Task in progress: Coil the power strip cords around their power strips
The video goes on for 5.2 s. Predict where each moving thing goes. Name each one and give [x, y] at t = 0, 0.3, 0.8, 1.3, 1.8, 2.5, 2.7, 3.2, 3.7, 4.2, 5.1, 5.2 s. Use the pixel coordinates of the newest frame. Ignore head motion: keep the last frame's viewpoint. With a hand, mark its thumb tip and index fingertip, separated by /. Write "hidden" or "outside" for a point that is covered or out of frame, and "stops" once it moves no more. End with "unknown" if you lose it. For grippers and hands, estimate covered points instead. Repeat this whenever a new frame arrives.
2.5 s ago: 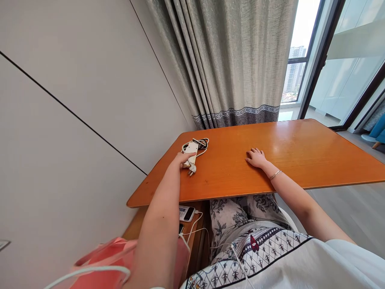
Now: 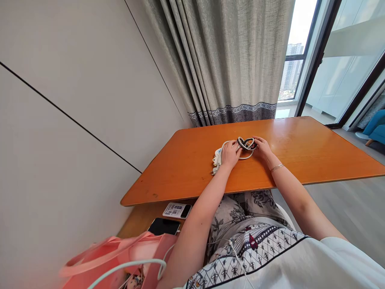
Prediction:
cream power strip with black cord: [222, 155] [222, 154] [222, 154] [222, 154] [228, 150] [226, 143] [223, 142] [217, 141] [229, 121] [197, 128] [221, 147] [222, 148]
white power strip with white cord: hidden hidden hidden hidden hidden [237, 148] [237, 148] [246, 152] [245, 151] [244, 152] [248, 151] [248, 151]
left hand: [239, 148]/[240, 145] [240, 150]/[242, 146] [239, 151]/[242, 143] [243, 154]/[246, 143] [237, 152]/[234, 141] [230, 144]/[223, 135] [227, 144]/[219, 134] [221, 143]/[213, 134] [236, 126]/[221, 110] [193, 119]/[179, 112] [224, 141]/[218, 130] [226, 141]/[222, 132]
right hand: [252, 139]/[250, 138] [251, 143]/[248, 138] [245, 146]/[244, 136] [249, 140]/[250, 134] [256, 134]/[255, 139] [257, 136]/[259, 126] [257, 140]/[261, 130] [273, 134]/[278, 130] [246, 117]/[248, 106] [254, 108]/[263, 114] [260, 69]/[262, 83] [257, 69]/[259, 84]

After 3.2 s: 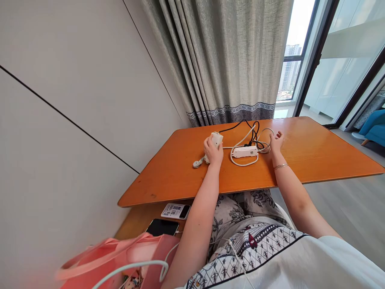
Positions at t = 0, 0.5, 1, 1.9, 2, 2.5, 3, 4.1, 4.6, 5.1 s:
cream power strip with black cord: [216, 140] [228, 121] [196, 128] [220, 147] [221, 147] [220, 150] [222, 151] [225, 153] [231, 160] [225, 157]
white power strip with white cord: [245, 152] [244, 151] [243, 152] [246, 151] [246, 150] [248, 153] [252, 158] [250, 155] stops
left hand: [220, 143]/[212, 134] [235, 126]/[220, 110] [192, 119]/[178, 112] [223, 141]/[216, 130] [225, 141]/[221, 131] [220, 92]/[217, 103] [192, 88]/[198, 101] [237, 110]/[228, 113] [252, 131]/[252, 132] [245, 120]/[245, 124]
right hand: [271, 134]/[276, 130] [244, 117]/[247, 106] [253, 108]/[261, 114] [259, 69]/[260, 84] [255, 70]/[257, 84] [255, 104]/[258, 110] [272, 100]/[278, 101] [262, 68]/[258, 87] [268, 68]/[261, 84] [267, 99]/[267, 108]

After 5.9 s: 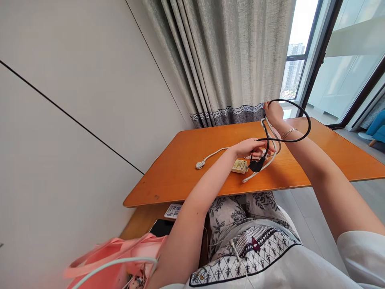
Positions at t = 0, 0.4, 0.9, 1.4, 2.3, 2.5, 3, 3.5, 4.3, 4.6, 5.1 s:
cream power strip with black cord: [239, 166] [239, 171] [239, 170] [229, 164] [228, 161] [226, 160] [222, 157] [233, 162] [242, 165] [244, 168] [244, 168]
left hand: [271, 143]/[275, 153] [266, 144]/[266, 159] [267, 148]/[268, 153] [259, 145]/[268, 142] [247, 131]/[248, 131] [238, 125]/[238, 121] [241, 126]/[241, 121] [225, 112]/[223, 128] [240, 116]/[242, 131] [256, 129]/[251, 141] [247, 123]/[248, 142]
right hand: [265, 101]/[265, 108] [264, 103]/[262, 111] [269, 102]/[266, 110] [275, 84]/[270, 96] [283, 88]/[280, 83] [286, 111]/[281, 106] [236, 145]/[237, 147] [252, 130]/[251, 132] [249, 160]/[248, 156] [245, 153]/[251, 148] [252, 129]/[249, 125]

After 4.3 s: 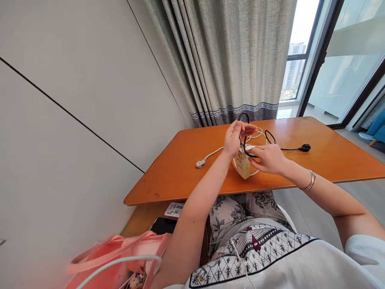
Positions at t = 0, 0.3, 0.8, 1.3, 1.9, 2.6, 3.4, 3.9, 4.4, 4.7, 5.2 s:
cream power strip with black cord: [242, 164] [244, 167] [244, 167] [244, 167] [244, 168] [242, 165] [246, 169] [245, 167] [246, 169] [248, 170] [245, 169]
left hand: [240, 115]/[241, 131] [255, 128]/[250, 141] [246, 122]/[247, 141] [244, 122]/[241, 140] [241, 123]/[237, 143] [231, 122]/[235, 137] [242, 125]/[242, 142] [235, 123]/[237, 140] [245, 126]/[245, 140] [257, 136]/[254, 150] [249, 126]/[244, 140]
right hand: [248, 159]/[247, 156] [245, 153]/[251, 148] [251, 128]/[248, 124] [251, 123]/[249, 128] [257, 125]/[253, 134] [260, 167]/[255, 161] [249, 130]/[243, 133] [253, 151]/[250, 142] [265, 156]/[258, 155] [246, 143]/[253, 145] [259, 132]/[265, 107]

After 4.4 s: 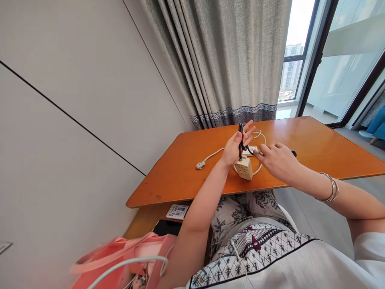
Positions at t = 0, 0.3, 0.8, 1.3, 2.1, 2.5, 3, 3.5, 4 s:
cream power strip with black cord: [244, 168] [246, 170] [243, 168] [241, 163] [255, 143] [252, 147] [250, 150] [255, 144] [255, 149]
left hand: [242, 126]/[243, 140] [254, 136]/[251, 150] [246, 126]/[242, 140] [213, 118]/[221, 136] [234, 133]/[236, 149] unknown
right hand: [263, 155]/[257, 154] [244, 143]/[250, 145] [256, 132]/[262, 107] [249, 174]/[247, 167] [262, 130]/[264, 122] unknown

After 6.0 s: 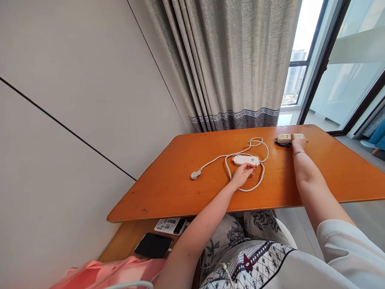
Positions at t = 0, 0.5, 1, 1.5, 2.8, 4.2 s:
white power strip with white cord: [246, 160] [246, 160] [246, 161] [247, 163] [242, 191] [206, 199]
left hand: [255, 169]/[253, 168] [255, 171]/[255, 169] [249, 169]/[252, 166] [237, 162]/[234, 156] [243, 183]/[244, 169] [143, 169]/[152, 185]

